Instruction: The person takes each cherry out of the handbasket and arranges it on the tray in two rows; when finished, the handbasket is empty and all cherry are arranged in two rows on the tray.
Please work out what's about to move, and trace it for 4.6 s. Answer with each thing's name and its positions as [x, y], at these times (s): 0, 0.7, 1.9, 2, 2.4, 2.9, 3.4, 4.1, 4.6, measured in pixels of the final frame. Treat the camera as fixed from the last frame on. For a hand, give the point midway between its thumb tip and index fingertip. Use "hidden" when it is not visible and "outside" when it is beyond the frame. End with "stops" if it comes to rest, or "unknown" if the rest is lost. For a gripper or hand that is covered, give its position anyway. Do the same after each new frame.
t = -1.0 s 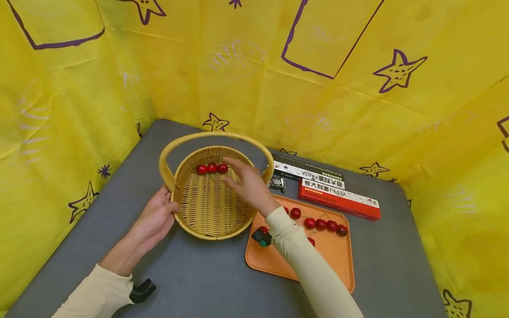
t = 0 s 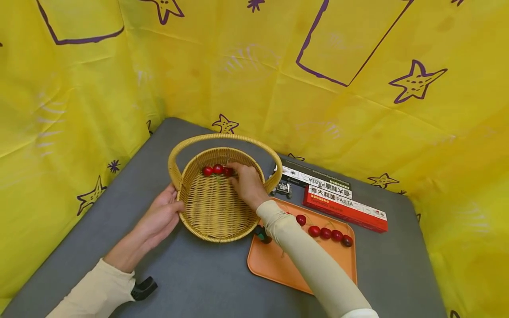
red cherry: [228, 171] [223, 177] [308, 219] [315, 223] [330, 238] [330, 249] [329, 252] stops
right hand: [224, 171] [217, 177] [304, 220] [312, 224] [328, 240] [328, 251] [327, 255] [325, 257] [324, 247]

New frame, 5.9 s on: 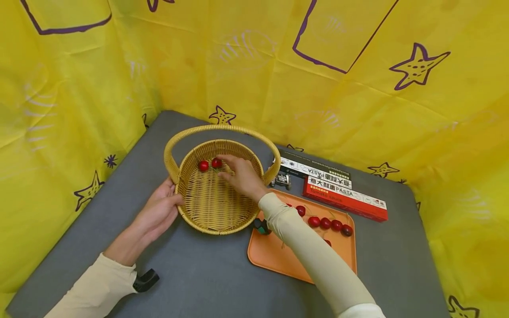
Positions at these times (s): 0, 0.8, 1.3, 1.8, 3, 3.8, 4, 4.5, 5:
red cherry: [216, 163] [217, 166] [216, 172] [211, 174] [333, 207] [340, 239] [339, 241] stops
right hand: [214, 165] [212, 165] [211, 171] [207, 175] [334, 210] [341, 243] [339, 244] [337, 245] [340, 232]

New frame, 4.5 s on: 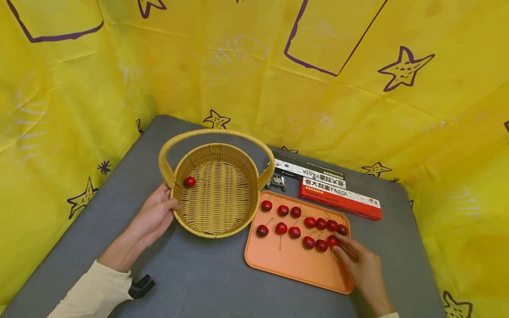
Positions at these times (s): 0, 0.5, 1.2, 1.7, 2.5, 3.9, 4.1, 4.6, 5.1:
red cherry: [189, 182] [189, 182] [189, 182] [189, 182] [189, 182] [190, 185] [191, 183] [219, 192] [300, 210]
right hand: [333, 244] [335, 231] [221, 187] [190, 182] [183, 181] [183, 186] [186, 184] [217, 195] [304, 216]

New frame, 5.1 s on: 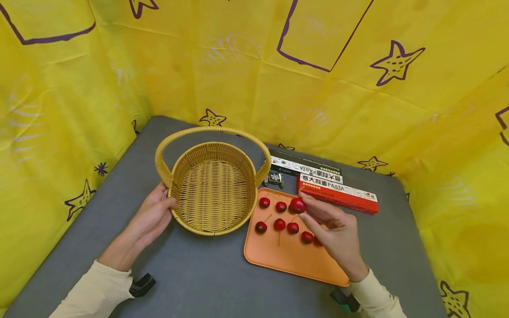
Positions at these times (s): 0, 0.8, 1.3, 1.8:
red cherry: [297, 205] [345, 240] [343, 244] [341, 246]
right hand: [301, 211] [349, 245] [345, 248] [342, 251]

